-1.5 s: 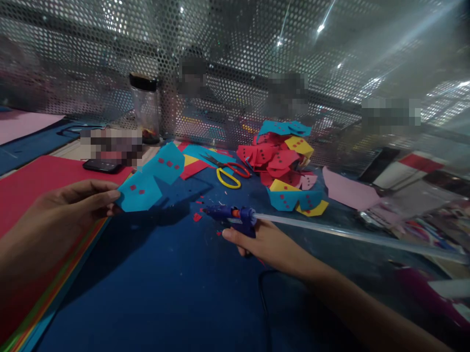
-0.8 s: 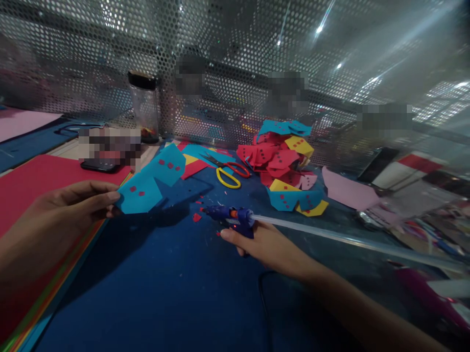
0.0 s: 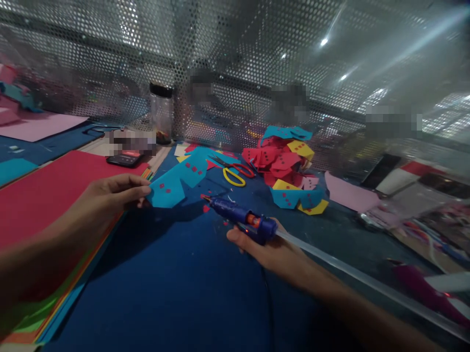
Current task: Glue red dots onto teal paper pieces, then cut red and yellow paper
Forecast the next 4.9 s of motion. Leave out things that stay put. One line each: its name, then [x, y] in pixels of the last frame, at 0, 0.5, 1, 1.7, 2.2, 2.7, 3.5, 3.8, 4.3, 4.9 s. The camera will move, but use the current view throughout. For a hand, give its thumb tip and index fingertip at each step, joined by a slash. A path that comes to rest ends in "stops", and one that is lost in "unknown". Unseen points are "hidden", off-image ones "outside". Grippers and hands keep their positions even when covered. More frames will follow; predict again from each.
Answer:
teal paper piece with red dots: [178, 179] [187, 191] [189, 194] [189, 194] [190, 194] [191, 197] stops
blue hot glue gun: [242, 217] [223, 243] [220, 244] [221, 246] [221, 249] [220, 255] [220, 258] stops
left hand: [152, 187]/[152, 191] [160, 200]/[159, 200] [161, 202]/[159, 204] [160, 202]/[159, 203] [161, 203]/[159, 204] [161, 204]/[160, 207] stops
right hand: [227, 230]/[238, 240] [209, 259]/[235, 265] [216, 257]/[226, 253] [219, 258]/[225, 255] [224, 264]/[223, 259] [224, 259]/[229, 256] [228, 254]/[231, 256] [224, 255]/[230, 257] stops

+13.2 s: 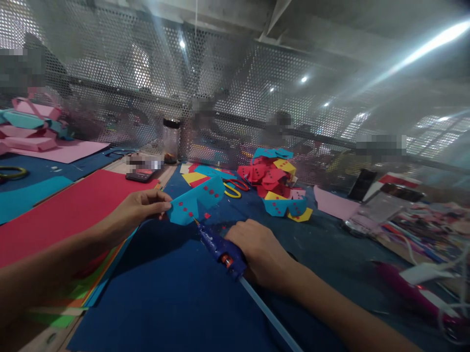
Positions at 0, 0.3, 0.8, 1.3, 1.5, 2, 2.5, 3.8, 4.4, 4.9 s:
blue hot glue gun: [222, 252] [222, 252] [222, 250] [223, 250] [225, 251] [223, 252] [221, 253] [230, 247] [276, 229] [302, 241]
right hand: [227, 254]/[229, 251] [226, 254]/[227, 251] [227, 253]/[227, 250] [229, 254]/[228, 251] [228, 253]/[229, 251] [227, 253]/[228, 251] [226, 255]/[226, 252] [229, 245]/[228, 240] [283, 239]/[278, 231] [306, 255]/[304, 240]

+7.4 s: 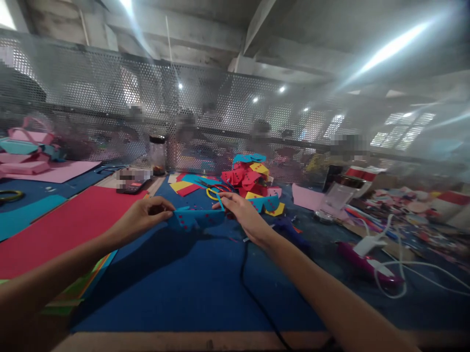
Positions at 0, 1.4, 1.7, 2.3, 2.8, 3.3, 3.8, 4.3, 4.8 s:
left hand: [174, 212]/[174, 213] [173, 211]/[174, 212] [171, 210]/[173, 211] [170, 209]/[171, 210] [170, 209]/[170, 210] [168, 209]/[169, 210] [164, 210]/[167, 209] [163, 209]/[168, 208] [203, 217]/[202, 211]
right hand: [219, 198]/[217, 196] [225, 204]/[227, 211] [227, 201]/[226, 208] [227, 201]/[226, 207] [225, 203]/[227, 209] [224, 204]/[223, 212] [220, 208]/[219, 211] [220, 207]/[218, 213] [219, 209]/[216, 214]

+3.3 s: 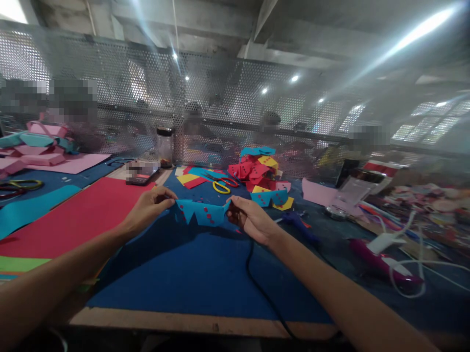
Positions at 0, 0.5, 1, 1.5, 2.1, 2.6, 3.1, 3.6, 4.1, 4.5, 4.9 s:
left hand: [176, 200]/[176, 201] [172, 201]/[174, 200] [170, 199]/[175, 199] [210, 208]/[210, 203] [211, 212]/[211, 215] [211, 212]/[212, 215] [213, 214]/[213, 217] [213, 216]/[215, 220] [210, 213]/[212, 217] stops
right hand: [231, 196]/[231, 204] [227, 200]/[226, 204] [227, 199]/[225, 205] [226, 201]/[222, 206] [225, 203]/[221, 207] [221, 207]/[218, 212] [218, 211]/[218, 214] [218, 211]/[217, 218] [222, 211]/[220, 209] [218, 215]/[217, 212] [218, 215]/[217, 212]

